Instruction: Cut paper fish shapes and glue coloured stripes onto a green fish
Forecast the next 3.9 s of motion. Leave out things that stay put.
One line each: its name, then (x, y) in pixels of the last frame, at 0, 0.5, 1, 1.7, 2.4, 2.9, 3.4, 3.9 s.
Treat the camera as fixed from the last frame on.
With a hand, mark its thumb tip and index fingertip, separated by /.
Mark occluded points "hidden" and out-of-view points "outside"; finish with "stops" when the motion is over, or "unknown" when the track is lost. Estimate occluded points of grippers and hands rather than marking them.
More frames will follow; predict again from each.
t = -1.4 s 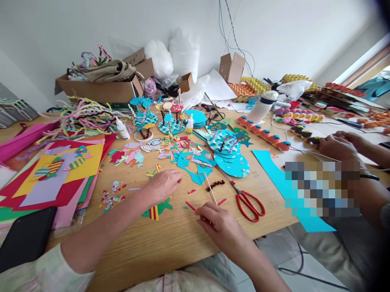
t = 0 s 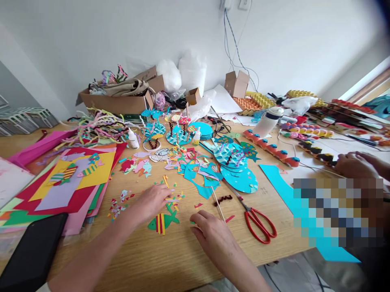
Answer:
long yellow paper strip: hidden hidden (166, 183) (165, 182) (172, 183) (173, 183) (169, 192) hidden
left hand: (167, 198)/(170, 202) (167, 195)/(169, 201) (158, 182)/(162, 185) (155, 188)/(160, 190) (172, 181)/(172, 181) (166, 181)/(168, 180) (170, 183)/(167, 189) (174, 193)/(169, 199)
right hand: (196, 227)/(191, 227) (203, 221)/(199, 224) (186, 203)/(181, 203) (172, 191)/(171, 193) (173, 184)/(175, 185) (173, 184)/(179, 186) (171, 192)/(175, 193) (176, 206)/(170, 209)

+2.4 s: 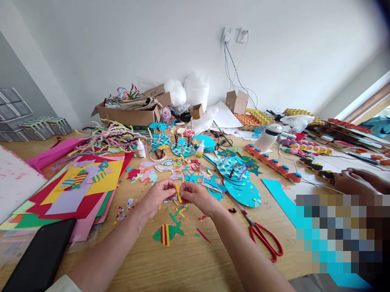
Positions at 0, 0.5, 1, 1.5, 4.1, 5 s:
long yellow paper strip: (179, 193) (180, 193) (177, 202) hidden (196, 209) (196, 209)
short red paper strip: (235, 233) (235, 233) (235, 233) (235, 233) (235, 233) (241, 226)
left hand: (179, 191)/(178, 191) (172, 191)/(174, 190) (177, 193)/(174, 198) (181, 203)/(175, 209) (138, 198)/(139, 196) (159, 207)/(159, 207)
right hand: (180, 193)/(182, 195) (181, 194)/(185, 197) (178, 202)/(181, 203) (183, 216)/(177, 219) (265, 261)/(257, 249) (252, 230)/(248, 236)

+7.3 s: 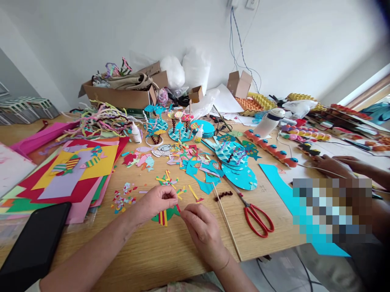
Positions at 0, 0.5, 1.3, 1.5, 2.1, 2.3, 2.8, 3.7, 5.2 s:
wooden skewer: (227, 220) (227, 220) (227, 220) (227, 220) (227, 220) (227, 220) (224, 218) (247, 197) (183, 200)
short red paper strip: (179, 208) (169, 213) hidden hidden hidden hidden (167, 213) stops
left hand: (179, 202)/(175, 205) (167, 203)/(168, 209) (167, 204)/(165, 209) (168, 203)/(165, 209) (167, 203)/(166, 209) (167, 203)/(167, 208) (160, 197)/(167, 201) (153, 231)/(170, 223) (159, 235)/(171, 224)
right hand: (186, 216)/(178, 215) (171, 221)/(169, 225) (169, 223)/(169, 228) (170, 224)/(169, 228) (169, 223)/(169, 228) (169, 223)/(169, 228) (206, 212)/(204, 214) (231, 209)/(229, 213) (173, 210)/(169, 215)

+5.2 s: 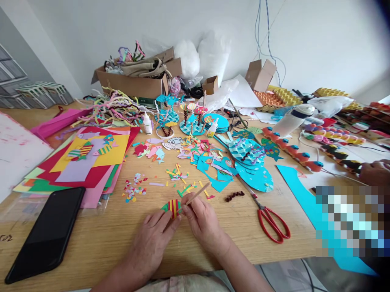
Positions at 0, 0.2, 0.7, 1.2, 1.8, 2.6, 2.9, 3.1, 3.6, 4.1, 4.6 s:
wooden skewer: (195, 196) (198, 195) (191, 188) (189, 179) (189, 178) (186, 182) (188, 184) (185, 180) (184, 179) (184, 179) (261, 214)
left hand: (168, 227)/(181, 218) (168, 229)/(180, 218) (167, 228)/(179, 217) (168, 227)/(179, 217) (168, 227)/(178, 218) (169, 228)/(179, 219) (168, 228)/(179, 219) (168, 227)/(179, 219) (167, 227)/(178, 218) (168, 227)/(178, 219) (159, 227)/(178, 219)
right hand: (185, 206)/(181, 210) (189, 203)/(184, 206) (184, 200)/(180, 205) (182, 189)/(180, 194) (183, 189)/(180, 195) (182, 195)/(180, 201) (182, 197)/(181, 203) (181, 194)/(180, 201) (180, 192)/(179, 198) (181, 194)/(180, 200) (221, 192)/(214, 193)

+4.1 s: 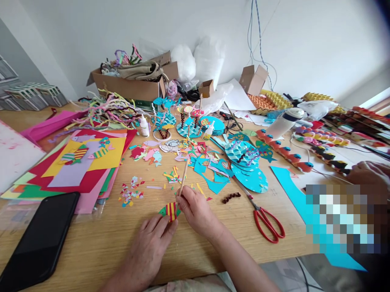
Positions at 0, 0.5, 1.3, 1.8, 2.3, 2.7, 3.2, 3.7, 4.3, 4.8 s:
wooden skewer: (182, 182) (260, 216) (266, 238) (263, 237) (263, 230) stops
left hand: (166, 231)/(176, 223) (157, 231)/(176, 222) (153, 220)/(178, 209) (156, 198)/(165, 193) (169, 189)/(179, 189) (165, 189)/(176, 188) (164, 188)/(173, 188) (163, 189)/(172, 189) (163, 189)/(172, 190) (175, 189)/(181, 190)
right hand: (179, 197)/(179, 203) (219, 195)/(212, 195) (257, 223)/(243, 216) (255, 218)/(248, 214) (217, 220)/(212, 223) (215, 217)/(210, 219) (213, 202)/(207, 203) (204, 190)/(203, 193) (207, 190)/(203, 193) (209, 192)/(204, 189)

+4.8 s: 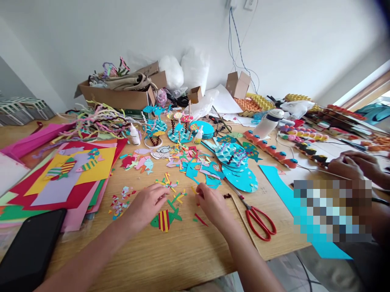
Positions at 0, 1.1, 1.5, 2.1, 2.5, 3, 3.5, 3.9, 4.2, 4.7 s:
left hand: (166, 196)/(172, 197) (167, 195)/(175, 197) (166, 195)/(173, 196) (172, 196)/(177, 196) (172, 192)/(175, 195) (175, 193)/(176, 199) (173, 193)/(175, 198) (174, 192)/(175, 197) (174, 188)/(176, 193) (178, 186)/(175, 199)
right hand: (201, 196)/(197, 194) (183, 201)/(182, 201) (187, 197)/(184, 198) (186, 194)/(184, 197) (187, 197)/(185, 198) (188, 193)/(186, 196) (186, 198)/(183, 200) (187, 197)/(183, 197) (187, 195)/(184, 191) (188, 199)/(183, 204)

